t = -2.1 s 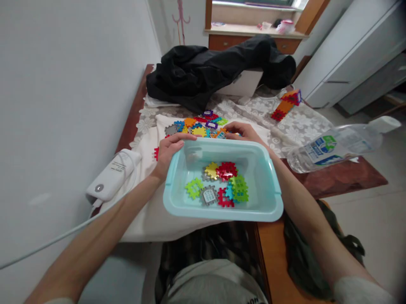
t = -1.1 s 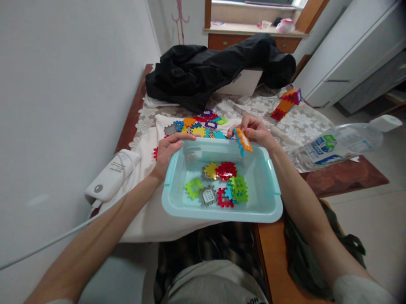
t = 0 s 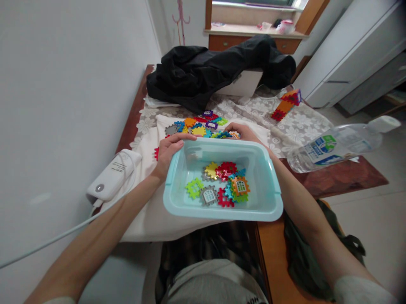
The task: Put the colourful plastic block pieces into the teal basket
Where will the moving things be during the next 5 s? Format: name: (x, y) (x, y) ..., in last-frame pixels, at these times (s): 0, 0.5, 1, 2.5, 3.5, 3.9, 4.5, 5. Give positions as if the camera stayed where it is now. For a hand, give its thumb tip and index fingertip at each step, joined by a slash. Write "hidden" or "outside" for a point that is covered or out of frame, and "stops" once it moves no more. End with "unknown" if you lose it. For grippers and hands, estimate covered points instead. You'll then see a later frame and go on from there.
lime green and blue block pieces: (222, 134) (245, 114) (238, 142) (229, 189) stops
turquoise and orange block pieces: hidden hidden hidden (232, 134) (267, 136) (261, 136) (232, 174) (232, 174)
right hand: (223, 142)/(225, 137) (245, 114)/(245, 116) (248, 135)/(232, 140) (221, 137)/(222, 136) (278, 101)/(261, 132) (263, 98)/(253, 128) (271, 99)/(247, 130) (221, 147)/(218, 141)

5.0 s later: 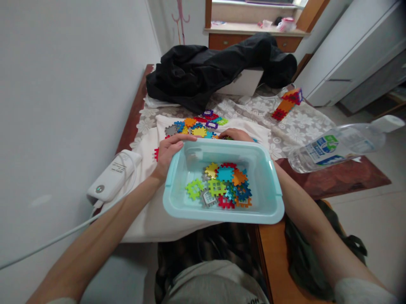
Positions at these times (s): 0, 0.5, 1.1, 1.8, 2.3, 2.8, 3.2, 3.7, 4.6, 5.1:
orange and grey window block pieces: (226, 138) (223, 137) (226, 127) (243, 144) (240, 150) (237, 152) (238, 154) (237, 156) (237, 155) (235, 171)
right hand: (221, 147)/(218, 141) (222, 145)/(219, 137) (232, 123)/(232, 123) (243, 135)/(237, 134) (243, 139)/(237, 136) (243, 142)/(239, 139) (246, 146)/(242, 140) (244, 148)/(243, 142) (244, 149)/(246, 144) (241, 123)/(232, 129)

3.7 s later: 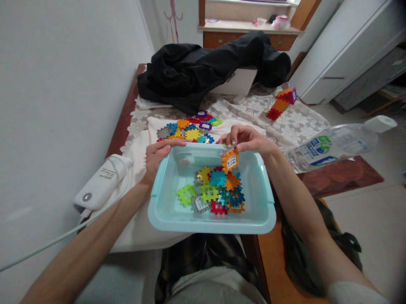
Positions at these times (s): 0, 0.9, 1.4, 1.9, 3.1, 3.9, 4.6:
orange and grey window block pieces: (230, 160) (230, 157) (228, 175) stops
orange frame and blue block pieces: hidden hidden hidden hidden (223, 133) (220, 137) (231, 120)
right hand: (237, 151)/(236, 145) (236, 153)/(239, 147) (234, 125)/(225, 131) (218, 149)/(214, 145) (225, 135)/(224, 133) (220, 136)/(224, 135) (236, 118)/(237, 112)

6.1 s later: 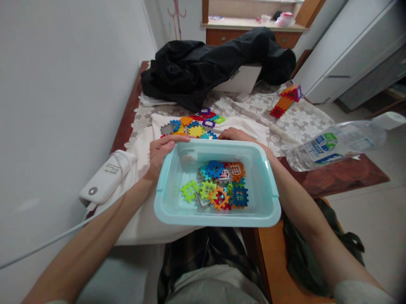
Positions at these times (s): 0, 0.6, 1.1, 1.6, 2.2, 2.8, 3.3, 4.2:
blue and orange window block pieces: hidden (229, 135) (227, 135) (226, 136) (227, 135) (227, 134) (232, 130) (227, 161)
right hand: (224, 149)/(219, 148) (221, 142)/(218, 138) (221, 140)/(218, 138) (224, 143)/(219, 137) (223, 141)/(220, 136) (222, 139)/(218, 134) (231, 127)/(229, 121) (258, 119)/(241, 129)

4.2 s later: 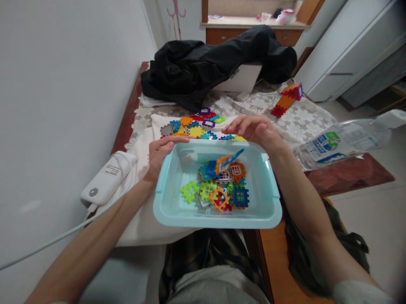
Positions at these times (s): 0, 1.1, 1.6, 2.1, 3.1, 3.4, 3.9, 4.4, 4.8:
blue and orange window block pieces: (227, 161) (201, 196) stops
purple window and turquoise block pieces: hidden hidden hidden (215, 135) (231, 150) (235, 185) stops

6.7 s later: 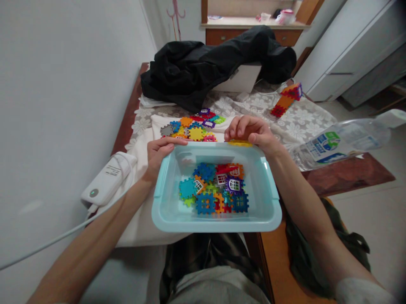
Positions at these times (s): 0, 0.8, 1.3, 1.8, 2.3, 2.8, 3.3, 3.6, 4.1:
red and yellow block pieces: (235, 152) (221, 177) stops
yellow window and red block pieces: hidden (211, 139) (211, 139) (214, 139) (217, 137) (240, 126) (214, 196) stops
right hand: (251, 139)/(241, 137) (215, 146)/(210, 136) (216, 148)/(209, 135) (216, 147)/(208, 132) (217, 146)/(217, 138) (249, 126)/(232, 120) (213, 147)/(205, 137) (215, 147)/(210, 143) (223, 141)/(220, 137)

